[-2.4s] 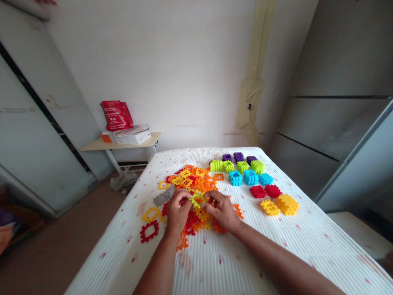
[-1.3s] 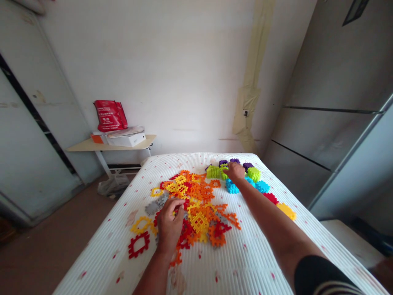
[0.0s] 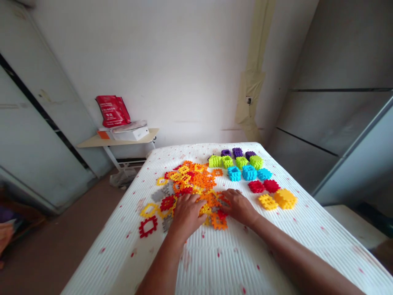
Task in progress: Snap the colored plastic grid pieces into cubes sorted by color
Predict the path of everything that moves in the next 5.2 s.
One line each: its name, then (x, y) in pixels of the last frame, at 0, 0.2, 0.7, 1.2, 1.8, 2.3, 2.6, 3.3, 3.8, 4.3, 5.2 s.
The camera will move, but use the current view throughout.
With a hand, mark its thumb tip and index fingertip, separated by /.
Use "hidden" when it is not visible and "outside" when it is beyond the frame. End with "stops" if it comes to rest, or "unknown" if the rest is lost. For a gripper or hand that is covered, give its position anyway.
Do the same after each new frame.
pile of loose grid pieces: (187, 190) (186, 191) (188, 198) (187, 199) (186, 202) (182, 202) (183, 202) (179, 203) (182, 201) (184, 204) (183, 206)
left hand: (203, 214)/(207, 204) (199, 208)/(204, 202) (179, 192)/(181, 184) (157, 191)/(160, 188) (153, 197)/(155, 196) (152, 197)/(154, 195) (151, 196)/(154, 197) (175, 262)/(169, 223) (168, 231)/(156, 209) (154, 224)/(139, 209) (143, 221)/(132, 212)
right hand: (222, 206)/(221, 197) (222, 202)/(220, 195) (212, 199)/(208, 193) (229, 231)/(220, 205) (206, 212)/(205, 190) (204, 182)/(205, 176) (208, 182)/(212, 176) (207, 185)/(211, 183) (206, 197)/(207, 196) (219, 201)/(215, 200) (222, 202)/(222, 205)

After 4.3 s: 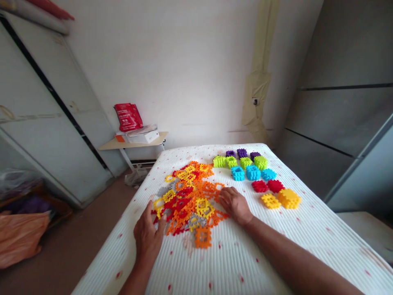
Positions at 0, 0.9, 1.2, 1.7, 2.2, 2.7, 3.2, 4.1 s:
left hand: (162, 216)/(150, 202) (154, 213)/(144, 205) (154, 213)/(145, 205) (155, 212)/(145, 204) (154, 213)/(145, 204) (152, 215)/(147, 205) stops
right hand: (222, 199)/(218, 197) (225, 200)/(225, 203) stops

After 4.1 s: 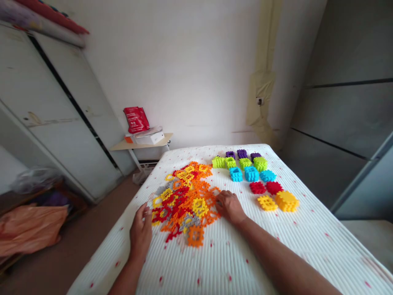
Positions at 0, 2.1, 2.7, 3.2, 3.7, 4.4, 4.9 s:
yellow grid piece: hidden (172, 181) (201, 196) (205, 200) (217, 201) (267, 200) (265, 201)
left hand: (148, 211)/(147, 204) (175, 179)/(175, 177) (196, 198)/(198, 194) (199, 201)/(203, 199) (205, 204)/(209, 198) (202, 202)/(206, 199) (190, 197)/(194, 194)
right hand: (218, 203)/(218, 204) (218, 202)/(217, 205) (219, 203)/(216, 202) (212, 208)/(213, 198) (220, 210)/(223, 197) (267, 205)/(271, 203) (262, 203)/(264, 199)

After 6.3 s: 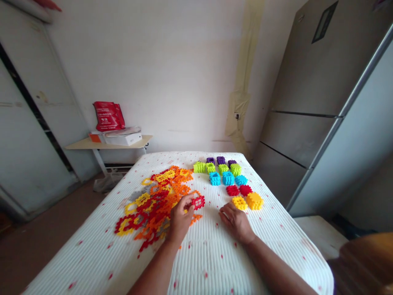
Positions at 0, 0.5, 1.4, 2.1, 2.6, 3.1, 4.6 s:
red window grid piece: (198, 202) (207, 208) (207, 213) (213, 198) (233, 188) stops
left hand: (191, 206)/(193, 197) (199, 212)/(208, 212) (201, 211)/(206, 208) (198, 206)/(198, 201) (197, 208)/(201, 206) (167, 213)/(171, 209) (155, 196)/(158, 195)
right hand: (221, 213)/(221, 218) (212, 207)/(211, 204) (211, 209)/(210, 205) (214, 204)/(217, 192) (232, 188)/(237, 192) (227, 190)/(230, 191) (199, 206)/(201, 213)

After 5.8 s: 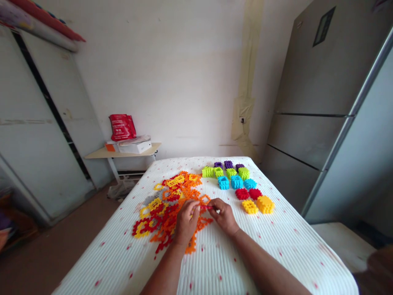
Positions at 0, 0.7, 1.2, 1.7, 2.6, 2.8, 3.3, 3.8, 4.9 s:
red square frame piece: (205, 206) (223, 202) (227, 196) stops
red lattice grid piece: hidden hidden hidden hidden (172, 193) (171, 190) (202, 198) (208, 201) (208, 201)
left hand: (197, 208)/(199, 203) (194, 209)/(199, 207) (192, 208)/(196, 206) (161, 203)/(163, 200) (172, 195)/(173, 196) (169, 189)/(171, 191) (193, 202)/(195, 201) (204, 209)/(205, 205) (199, 203)/(196, 200)
right hand: (211, 208)/(209, 209) (226, 207)/(223, 208) (227, 204)/(223, 203) (223, 204)/(219, 204) (215, 209)/(213, 214) (215, 209)/(213, 214) (213, 202)/(210, 203) (212, 206)/(213, 200) (212, 207)/(211, 197)

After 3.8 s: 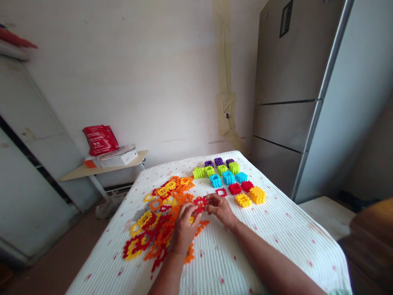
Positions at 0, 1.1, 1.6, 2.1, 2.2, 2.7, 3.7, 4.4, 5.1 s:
red lattice grid piece: (200, 204) (200, 204) (235, 183) (244, 184) stops
red grid piece: hidden hidden hidden hidden hidden hidden (165, 206) (170, 197) (188, 205)
left hand: (197, 212)/(199, 208) (192, 208)/(189, 204) (189, 209)/(189, 207) (189, 209)/(189, 208) (189, 209)/(189, 207) (188, 210)/(190, 210) (165, 209)/(164, 207) (167, 199)/(167, 198) (183, 205)/(185, 204)
right hand: (206, 208)/(206, 201) (206, 209)/(203, 198) (240, 186)/(234, 181) (242, 186)/(233, 180) (242, 186)/(233, 181) (233, 187)/(225, 183) (207, 215)/(210, 220) (207, 214)/(210, 220) (206, 209)/(205, 213)

